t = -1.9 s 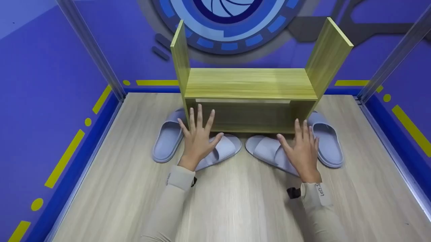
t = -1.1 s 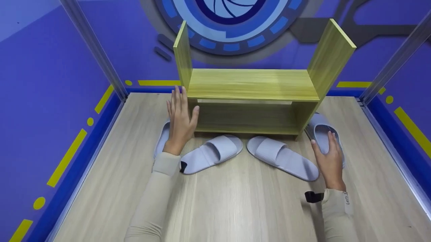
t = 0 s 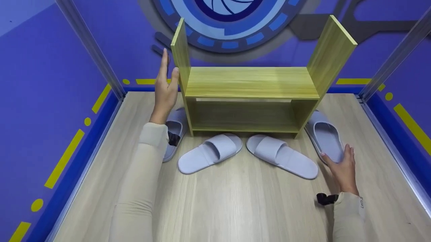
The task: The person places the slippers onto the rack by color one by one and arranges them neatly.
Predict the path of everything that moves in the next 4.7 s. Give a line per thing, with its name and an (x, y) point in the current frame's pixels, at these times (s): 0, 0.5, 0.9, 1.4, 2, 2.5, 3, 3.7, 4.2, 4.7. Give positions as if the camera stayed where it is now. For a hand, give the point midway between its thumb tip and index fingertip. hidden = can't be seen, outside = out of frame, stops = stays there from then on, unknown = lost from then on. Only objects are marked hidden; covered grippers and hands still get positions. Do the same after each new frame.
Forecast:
thick-soled lavender-blue slipper: (325, 137) (325, 137) (325, 137) (324, 137) (324, 137) (326, 140) (326, 143) (327, 150) (331, 155) (334, 156)
left hand: (175, 62) (177, 51) (179, 48) stops
right hand: (338, 152) (338, 155) (336, 156) (334, 156) (334, 158) (338, 159) (340, 163) (345, 170) (351, 177) (357, 180)

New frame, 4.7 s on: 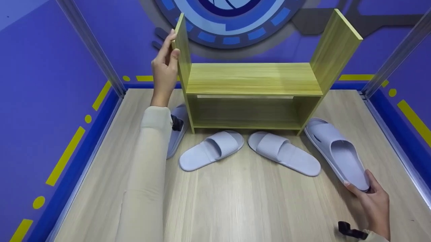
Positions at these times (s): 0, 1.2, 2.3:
thick-soled lavender-blue slipper: (337, 153) (337, 153) (327, 131)
right hand: (359, 177) (369, 176) (362, 157)

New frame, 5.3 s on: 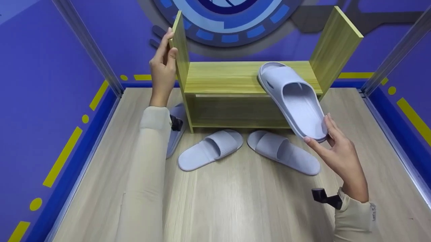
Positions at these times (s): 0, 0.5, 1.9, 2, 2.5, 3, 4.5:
thick-soled lavender-blue slipper: (294, 100) (289, 98) (283, 89) (282, 88) (280, 84) (279, 80) (274, 72)
right hand: (317, 130) (311, 127) (300, 116) (300, 115) (297, 110) (294, 106) (286, 95)

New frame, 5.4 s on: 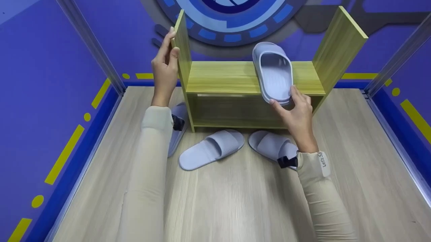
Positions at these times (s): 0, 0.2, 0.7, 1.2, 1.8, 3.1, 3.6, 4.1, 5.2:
thick-soled lavender-blue slipper: (176, 130) (176, 130) (176, 130) (176, 130) (176, 130) (173, 130) (174, 127) (173, 129) (164, 140)
left hand: (179, 43) (179, 43) (179, 43) (177, 45) (174, 90) (169, 139) (169, 143) (167, 143) (154, 152)
right hand: (284, 97) (284, 97) (289, 95) (304, 84) (359, 49) (358, 40) stops

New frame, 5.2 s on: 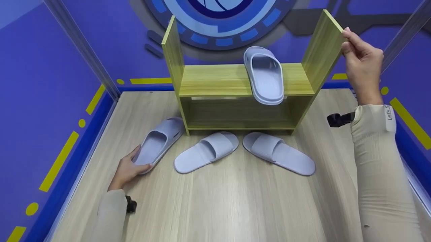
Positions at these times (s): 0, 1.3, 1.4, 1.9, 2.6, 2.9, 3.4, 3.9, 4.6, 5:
thick-soled lavender-blue slipper: (158, 143) (157, 158) (157, 158) (160, 157) (171, 153) (177, 149) (184, 143) (189, 134) (197, 121) (204, 112)
left hand: (149, 157) (144, 172) unknown

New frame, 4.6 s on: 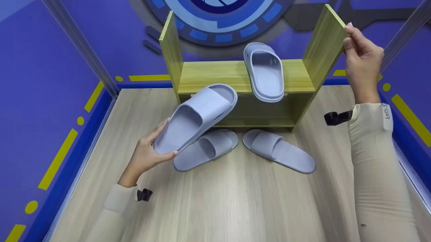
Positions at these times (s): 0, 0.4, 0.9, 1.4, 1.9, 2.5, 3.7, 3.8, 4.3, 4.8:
thick-soled lavender-blue slipper: (196, 119) (202, 110) (209, 103) (211, 97) (215, 90) (218, 87) (220, 84) (222, 84) (224, 81) (226, 79)
left hand: (175, 139) (183, 130) (192, 122) (196, 115) (201, 109) (206, 104) (213, 105) (215, 104) (220, 101) (222, 99)

